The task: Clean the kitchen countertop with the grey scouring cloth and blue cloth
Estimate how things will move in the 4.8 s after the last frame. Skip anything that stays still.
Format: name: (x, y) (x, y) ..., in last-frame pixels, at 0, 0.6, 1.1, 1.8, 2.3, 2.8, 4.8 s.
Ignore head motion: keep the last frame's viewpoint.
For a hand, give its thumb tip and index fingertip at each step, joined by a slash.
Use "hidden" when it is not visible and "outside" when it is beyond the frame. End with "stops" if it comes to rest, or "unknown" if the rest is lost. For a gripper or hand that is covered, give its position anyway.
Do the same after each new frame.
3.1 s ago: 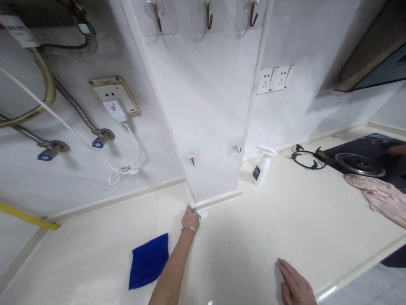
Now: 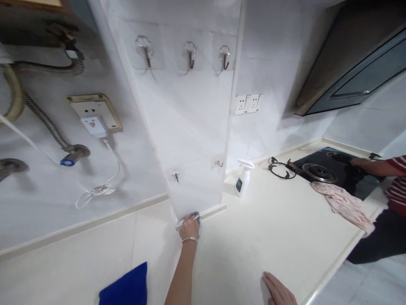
grey scouring cloth: (195, 219) (204, 215) (216, 213) (193, 261) (211, 278) (233, 226) (211, 182)
left hand: (195, 220)/(195, 219) (208, 217)/(206, 215) (217, 213)/(215, 210) (181, 251)/(192, 247) (205, 281)/(207, 266) (173, 251)/(170, 241) (171, 226)/(169, 231)

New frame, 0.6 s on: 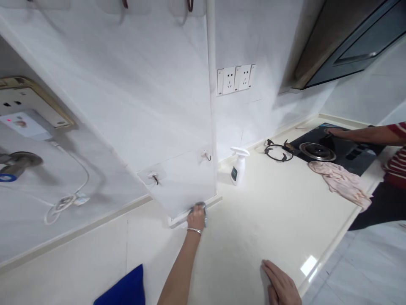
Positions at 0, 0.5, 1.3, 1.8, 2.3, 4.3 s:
grey scouring cloth: (199, 209) (212, 206) (189, 261) (209, 276) (230, 219) (205, 173)
left hand: (203, 211)/(202, 209) (213, 206)/(211, 202) (175, 254)/(188, 246) (202, 281)/(204, 263) (168, 252)/(166, 240) (165, 225)/(164, 229)

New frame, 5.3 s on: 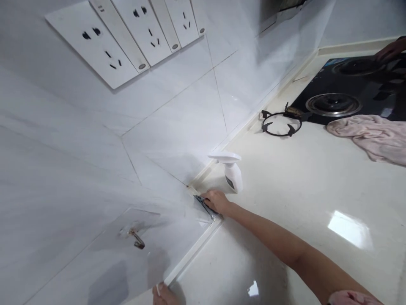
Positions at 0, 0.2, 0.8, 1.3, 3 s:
grey scouring cloth: (205, 205) (194, 194) (200, 192) (221, 215) outside
right hand: (205, 201)/(202, 205) (194, 190)/(191, 192) (201, 191)/(199, 192) (222, 214)/(219, 216) outside

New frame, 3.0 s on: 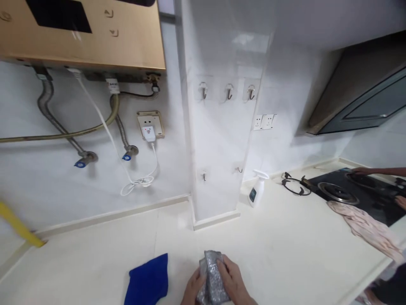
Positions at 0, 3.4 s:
grey scouring cloth: (213, 276) (190, 222)
right hand: (218, 259)/(212, 267) outside/(263, 293)

